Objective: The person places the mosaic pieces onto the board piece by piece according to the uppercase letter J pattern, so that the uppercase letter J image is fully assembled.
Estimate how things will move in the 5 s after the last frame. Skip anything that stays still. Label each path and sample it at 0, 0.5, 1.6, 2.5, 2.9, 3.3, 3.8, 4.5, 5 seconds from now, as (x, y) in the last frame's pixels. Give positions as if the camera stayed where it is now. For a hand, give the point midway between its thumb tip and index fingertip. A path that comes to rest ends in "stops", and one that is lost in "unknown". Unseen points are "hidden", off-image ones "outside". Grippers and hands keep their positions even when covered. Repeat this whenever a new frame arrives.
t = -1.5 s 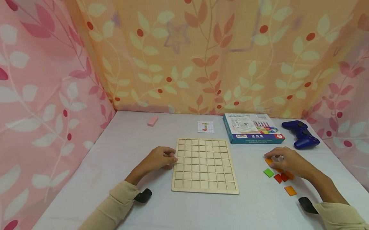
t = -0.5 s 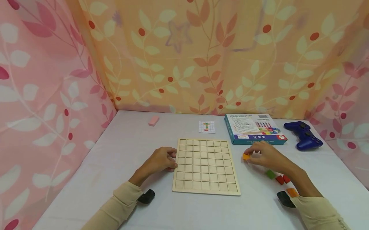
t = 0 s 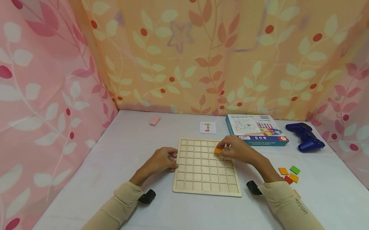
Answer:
orange square tile: (218, 151) (202, 148) (197, 148) stops
orange square tile: (283, 171) (283, 171) (283, 171) (283, 171) (283, 171) (283, 171) (282, 169) (279, 168) (256, 158)
right hand: (217, 152) (200, 150) (198, 150) (251, 159) (269, 166) (280, 169) (282, 170) (278, 169) (255, 161)

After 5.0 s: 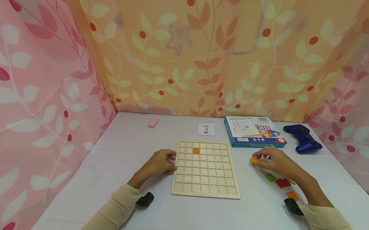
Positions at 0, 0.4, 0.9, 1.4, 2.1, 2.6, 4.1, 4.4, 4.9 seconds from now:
orange square tile: (254, 160) (229, 154) (213, 151) (211, 151) stops
green square tile: (293, 171) (293, 171) (293, 171) (293, 171) (293, 171) (293, 171) (294, 171) (294, 171) (281, 167)
right hand: (254, 162) (229, 156) (212, 152) (209, 152) (211, 152) (236, 156) (291, 171) (293, 174) (280, 169)

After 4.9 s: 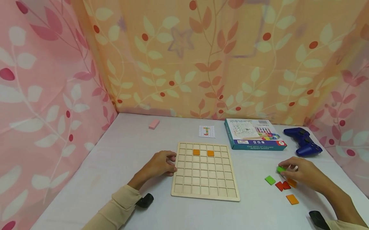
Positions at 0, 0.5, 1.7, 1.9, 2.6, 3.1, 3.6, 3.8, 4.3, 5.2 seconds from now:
green square tile: (281, 169) (254, 161) (209, 154) (205, 152) stops
right hand: (280, 172) (252, 165) (208, 155) (205, 154) (201, 154) (202, 154) (219, 157) (231, 160) (264, 166) (290, 181)

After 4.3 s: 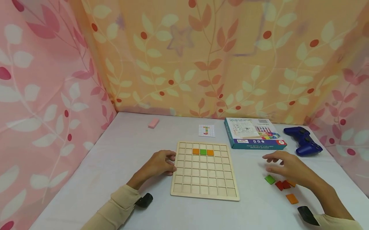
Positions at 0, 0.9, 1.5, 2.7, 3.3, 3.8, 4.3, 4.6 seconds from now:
orange square tile: (292, 183) (291, 181) (291, 178) (236, 159) (213, 155) (204, 157) stops
right hand: (264, 166) (289, 180) (291, 180) (235, 161) (212, 157) (203, 159) stops

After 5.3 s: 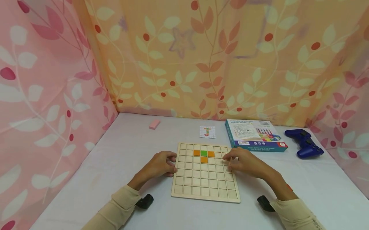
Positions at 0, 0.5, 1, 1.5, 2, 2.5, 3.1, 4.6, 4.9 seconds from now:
green square tile: (271, 182) (271, 182) (271, 182) (270, 181) (267, 179) (251, 171) (230, 167) (204, 166) (204, 167)
right hand: (225, 165) (251, 172) (267, 181) (271, 184) (267, 182) (250, 174) (229, 168) (204, 169) (204, 168)

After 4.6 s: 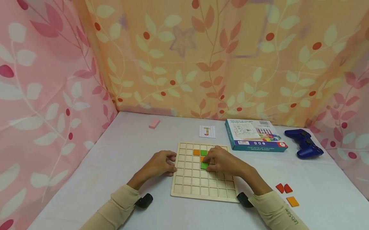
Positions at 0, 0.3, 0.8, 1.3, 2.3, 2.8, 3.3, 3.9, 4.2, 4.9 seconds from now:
orange square tile: (292, 201) (292, 201) (292, 201) (292, 201) (292, 201) (293, 203) (292, 201) (265, 187) (250, 182) (220, 174)
right hand: (203, 168) (203, 168) (221, 170) (250, 179) (287, 196) (293, 202) (290, 201) (264, 189) (247, 184) (217, 176)

